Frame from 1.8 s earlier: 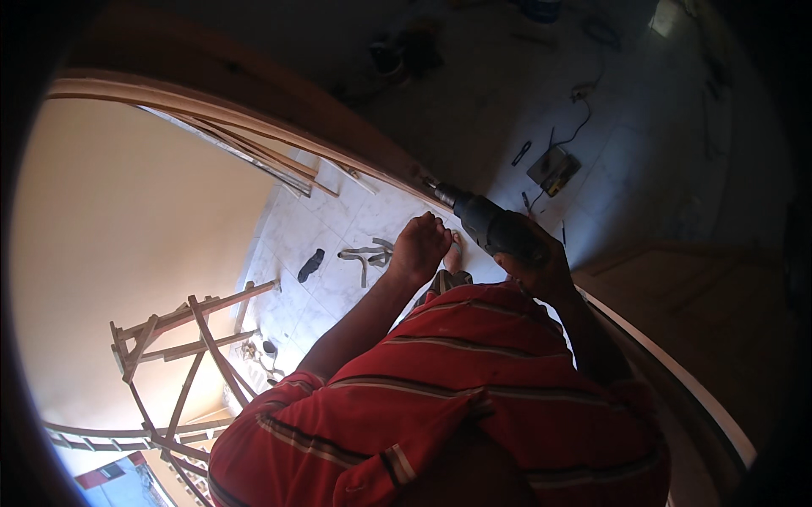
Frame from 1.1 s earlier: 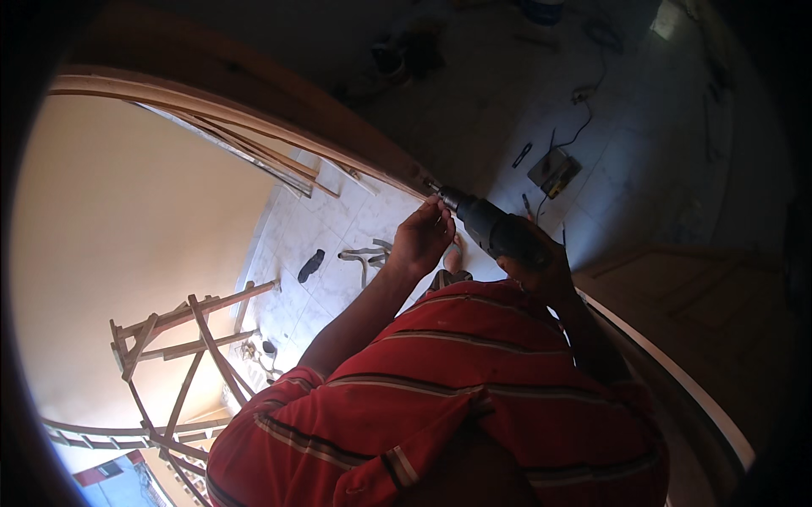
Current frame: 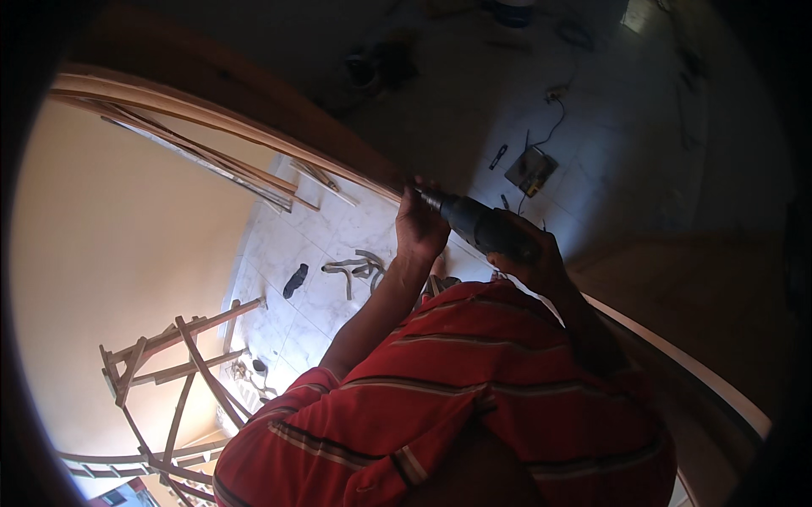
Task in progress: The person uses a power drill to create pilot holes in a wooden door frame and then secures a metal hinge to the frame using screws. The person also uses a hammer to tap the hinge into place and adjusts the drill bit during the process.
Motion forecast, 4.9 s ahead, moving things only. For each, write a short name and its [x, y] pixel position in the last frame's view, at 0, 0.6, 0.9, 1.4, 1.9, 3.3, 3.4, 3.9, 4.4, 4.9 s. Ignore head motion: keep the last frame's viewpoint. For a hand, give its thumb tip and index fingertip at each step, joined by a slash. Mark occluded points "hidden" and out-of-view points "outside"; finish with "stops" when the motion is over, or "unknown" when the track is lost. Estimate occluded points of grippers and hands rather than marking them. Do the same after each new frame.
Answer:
left hand: [406, 185]/[416, 179] [420, 255]/[426, 253] [414, 242]/[420, 238] [413, 246]/[415, 246] [408, 249]/[411, 247] [409, 264]/[418, 270] [413, 258]/[420, 266] [413, 233]/[419, 228] [411, 213]/[417, 204] [418, 212]/[423, 202]
right hand: [495, 260]/[500, 215] [494, 262]/[499, 227] [486, 256]/[488, 227] [482, 255]/[484, 231] [482, 255]/[484, 230] [483, 255]/[488, 221] stops

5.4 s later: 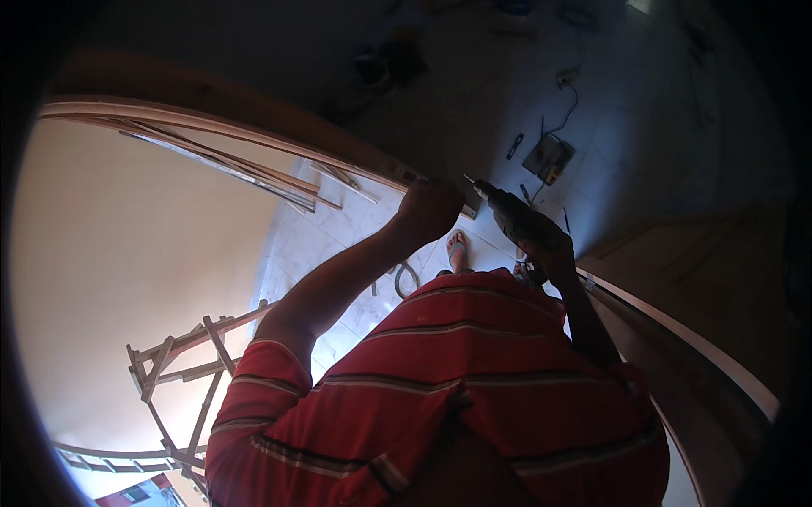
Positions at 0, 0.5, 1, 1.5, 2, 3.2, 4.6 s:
dark corded power drill: [518, 218] [544, 241] [546, 238] [495, 226] [488, 221] [486, 220] [481, 223]
left hand: [451, 205]/[449, 203] [430, 176]/[428, 173] [424, 179]/[420, 179] [459, 198]/[447, 206] [446, 194]/[443, 204] [449, 192]/[450, 201] [419, 167]/[421, 162]
right hand: [522, 244]/[528, 216] [544, 264]/[555, 239] [543, 259]/[553, 235] [498, 250]/[502, 222] [491, 242]/[493, 217] [496, 232]/[494, 230] [489, 241]/[485, 227]

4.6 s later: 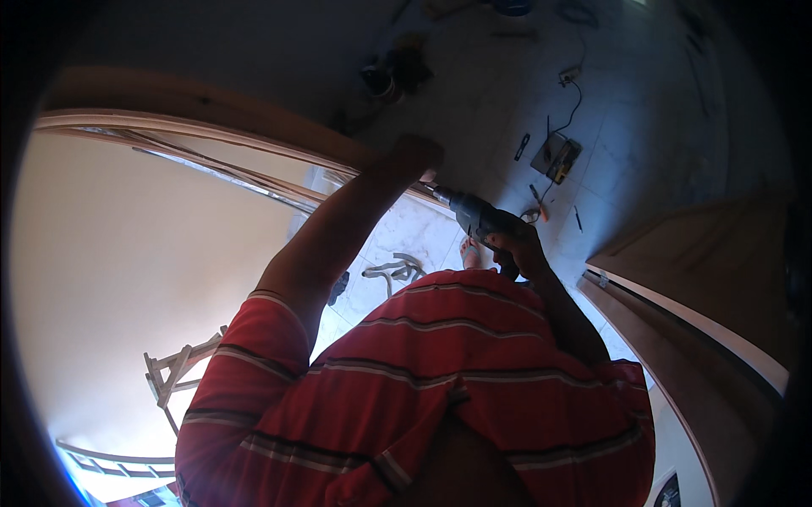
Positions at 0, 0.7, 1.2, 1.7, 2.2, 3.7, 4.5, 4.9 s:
dark corded power drill: [485, 221] [494, 223] [560, 226] [573, 235] [554, 233] [432, 264] stops
left hand: [422, 169]/[424, 165] [420, 176]/[422, 173] [434, 176]/[432, 176] [435, 180]/[430, 179] [426, 182]/[422, 183] [400, 251]/[434, 251] stops
right hand: [494, 238]/[490, 225] [503, 242]/[502, 225] [562, 245]/[564, 230] [575, 255]/[578, 240] [553, 254]/[558, 233] [429, 187]/[430, 194] [435, 188]/[433, 189] [437, 187]/[433, 185]

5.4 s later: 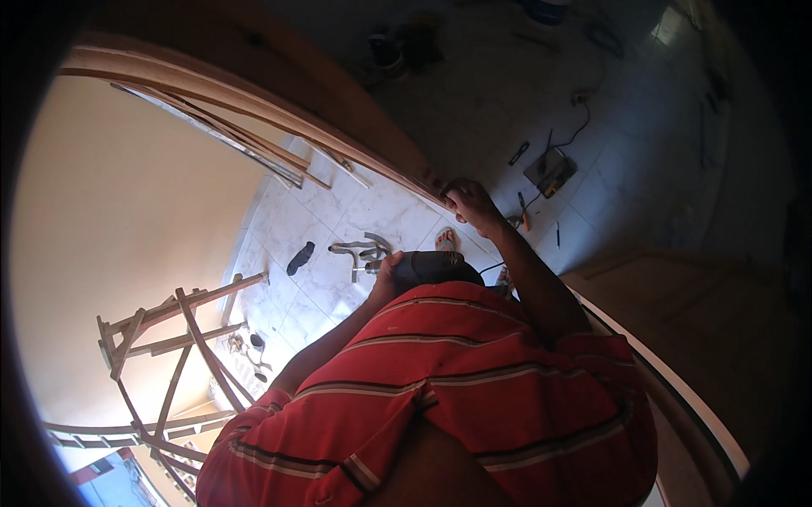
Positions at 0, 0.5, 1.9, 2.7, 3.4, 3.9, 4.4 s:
dark corded power drill: [429, 269] [429, 269] [433, 270] [455, 266] [491, 300] [467, 316] [459, 315]
left hand: [398, 251]/[432, 256] [398, 252]/[430, 257] [403, 251]/[432, 259] [443, 253]/[461, 253] [466, 263]/[490, 277] [446, 280]/[471, 288] [373, 308]/[399, 296]
right hand: [447, 194]/[447, 197] [443, 194]/[446, 193] [442, 189]/[446, 187] [461, 244]/[457, 245] [492, 281]/[485, 282] [466, 296]/[469, 298] [462, 288]/[443, 310]

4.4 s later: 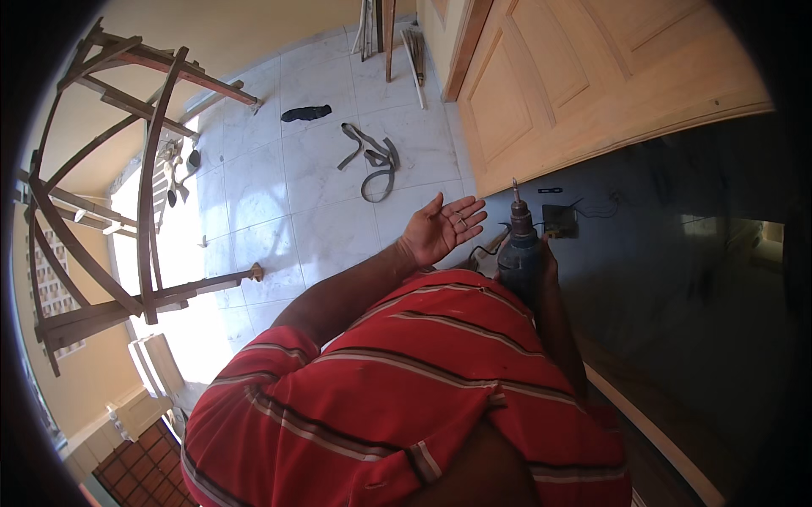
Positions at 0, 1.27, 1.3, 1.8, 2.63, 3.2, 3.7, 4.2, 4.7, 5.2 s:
dark corded power drill: [520, 253] [453, 208] [450, 208] [468, 209] [492, 262] [541, 280] [515, 267] [485, 255] [528, 265] [542, 274]
left hand: [441, 191]/[476, 200] [316, 288]/[326, 284] [321, 300]/[331, 295] [147, 264]/[169, 247] [485, 220]/[483, 229] [547, 252]/[543, 254] [530, 253]/[524, 253] [503, 241]/[496, 239] [548, 242]/[535, 246] [528, 225]/[537, 227]
right hand: [542, 234]/[508, 240] [463, 195]/[452, 213] [460, 196]/[450, 213] [450, 198]/[441, 208] [522, 270]/[498, 258] [545, 297]/[556, 289] [512, 270]/[522, 274] [478, 259]/[479, 263] [534, 277]/[526, 266] [540, 266]/[546, 278]

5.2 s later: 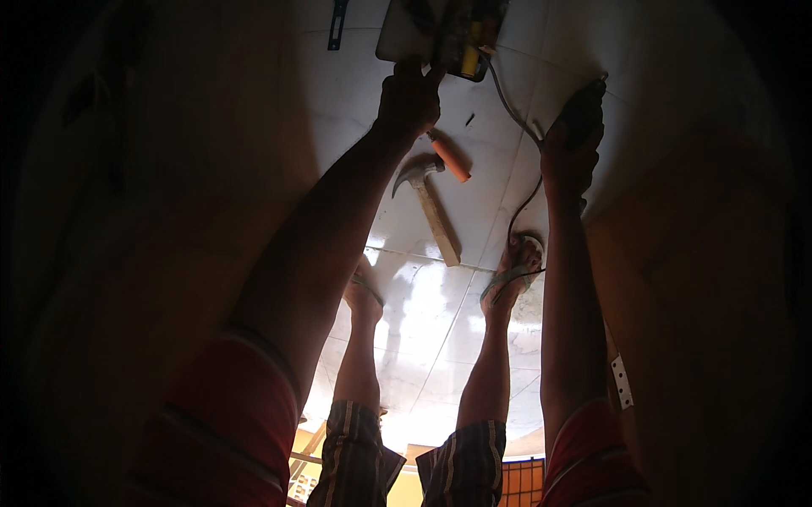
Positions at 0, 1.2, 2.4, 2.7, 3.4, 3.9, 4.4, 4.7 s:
open metal tool tin: [439, 32] [435, 82] stops
yellow-handled tool: [471, 56] [460, 115] [476, 125] [483, 129] [504, 138] [501, 105] stops
left hand: [428, 94]/[442, 66] [384, 131]/[323, 134] stops
right hand: [557, 125]/[595, 119] [470, 102]/[490, 99] [469, 107]/[492, 97] [472, 106]/[487, 98] [493, 111]/[498, 107] [499, 67]/[511, 64] [483, 50]/[491, 40] [481, 40]/[486, 28]

